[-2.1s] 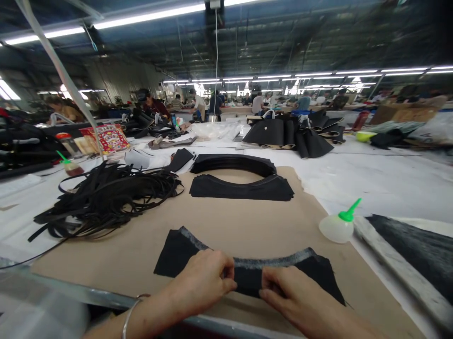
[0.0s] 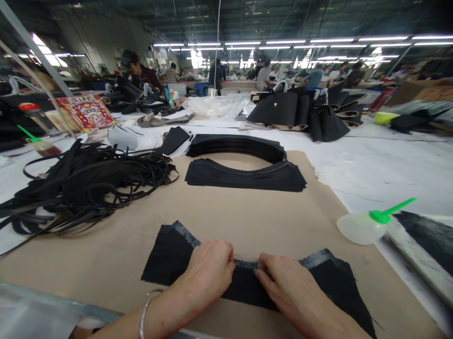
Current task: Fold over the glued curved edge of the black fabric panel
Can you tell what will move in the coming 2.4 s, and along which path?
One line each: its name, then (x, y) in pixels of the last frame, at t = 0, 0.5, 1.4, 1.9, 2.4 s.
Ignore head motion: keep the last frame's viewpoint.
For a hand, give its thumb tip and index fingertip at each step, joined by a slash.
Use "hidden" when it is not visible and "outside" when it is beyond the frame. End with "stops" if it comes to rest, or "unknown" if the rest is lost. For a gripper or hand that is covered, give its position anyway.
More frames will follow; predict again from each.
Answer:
left hand: (230, 259)/(230, 267) (228, 257)/(229, 267) (231, 262)/(244, 261) (239, 285)/(262, 276) (244, 286)/(265, 275)
right hand: (262, 267)/(262, 280) (261, 265)/(262, 278) (262, 271)/(269, 264) (286, 269)/(300, 276) (300, 270)/(307, 277)

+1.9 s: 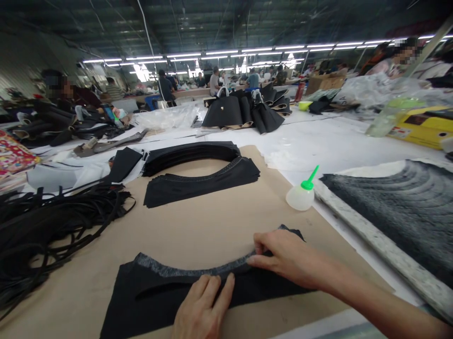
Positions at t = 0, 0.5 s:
right hand: (249, 259)/(261, 260) (261, 254)/(267, 258)

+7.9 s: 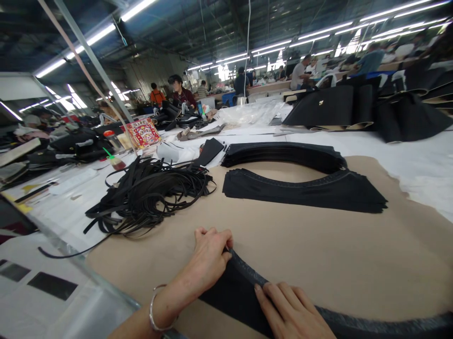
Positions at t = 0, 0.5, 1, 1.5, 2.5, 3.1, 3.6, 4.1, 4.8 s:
black curved fabric panel: (273, 318) (270, 315) (266, 310) (263, 309) (273, 315) (272, 314) (272, 314) (270, 310) (313, 333)
narrow black strip: (280, 304) (278, 300) (273, 297) (272, 298) hidden hidden hidden hidden hidden
left hand: (227, 254)/(232, 250) (219, 247)/(224, 242) (219, 243)/(224, 239) (217, 240)/(220, 238) (220, 249)/(230, 250) (223, 246)/(228, 254) (210, 243)/(226, 253) (210, 240)/(223, 245) (226, 259)/(241, 250)

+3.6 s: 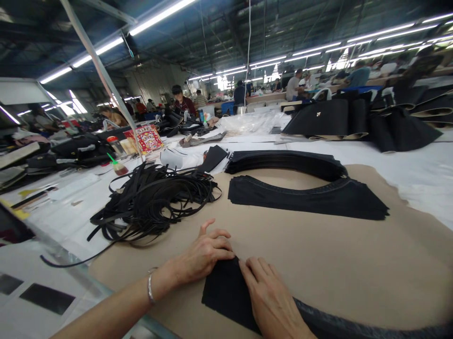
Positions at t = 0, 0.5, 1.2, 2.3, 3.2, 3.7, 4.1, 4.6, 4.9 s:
black curved fabric panel: (287, 324) (284, 320) outside outside outside outside outside outside outside
left hand: (220, 251)/(236, 260) (219, 247)/(233, 253) (237, 267)/(251, 258) (244, 273)/(260, 284) (245, 293)/(268, 288) (260, 297)/(285, 300) (269, 310)/(293, 303) (267, 313)/(292, 308) (278, 317)/(310, 312)
right hand: (253, 282)/(237, 263) (252, 282)/(236, 259) (256, 279)/(244, 267) (268, 288)/(260, 283) (286, 309)/(280, 302) (291, 310)/(285, 307) (309, 321)/(299, 321) (340, 335)/outside outside

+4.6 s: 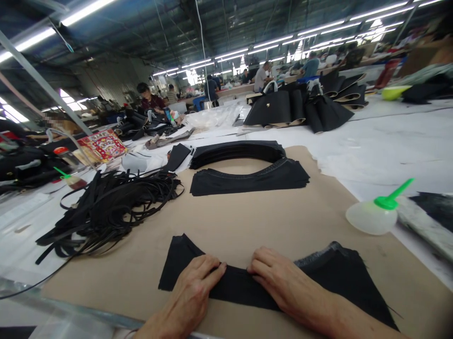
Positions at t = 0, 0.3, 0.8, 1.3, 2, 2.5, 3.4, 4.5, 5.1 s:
black curved fabric panel: (242, 287) (245, 288) (250, 290) (244, 296) (251, 300) (253, 309) (260, 305) (259, 305) (257, 303)
left hand: (208, 276)/(229, 267) (218, 277)/(241, 266) (245, 290)/(264, 271) (229, 281)/(248, 271) (241, 285)/(263, 286) (251, 300)/(269, 284) (269, 311)/(291, 294) (292, 303)/(305, 294) (304, 315)/(321, 304)
right hand: (256, 274)/(253, 284) (264, 275)/(261, 287) (270, 277)/(267, 288) (260, 288)/(258, 285) (267, 287)/(265, 285) (286, 292)/(281, 302) (308, 303)/(302, 302) (329, 305)/(317, 296) (340, 306)/(332, 312)

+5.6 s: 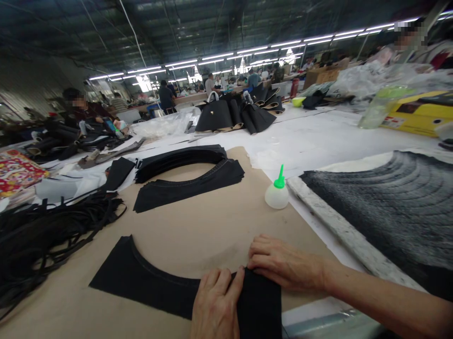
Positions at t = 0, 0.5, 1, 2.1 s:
left hand: (227, 295)/(243, 268) (231, 293)/(247, 269) (236, 289)/(255, 265) (242, 290)/(250, 267)
right hand: (257, 270)/(251, 275) (267, 267)/(257, 272) (276, 263)/(262, 265) (286, 273)/(259, 260)

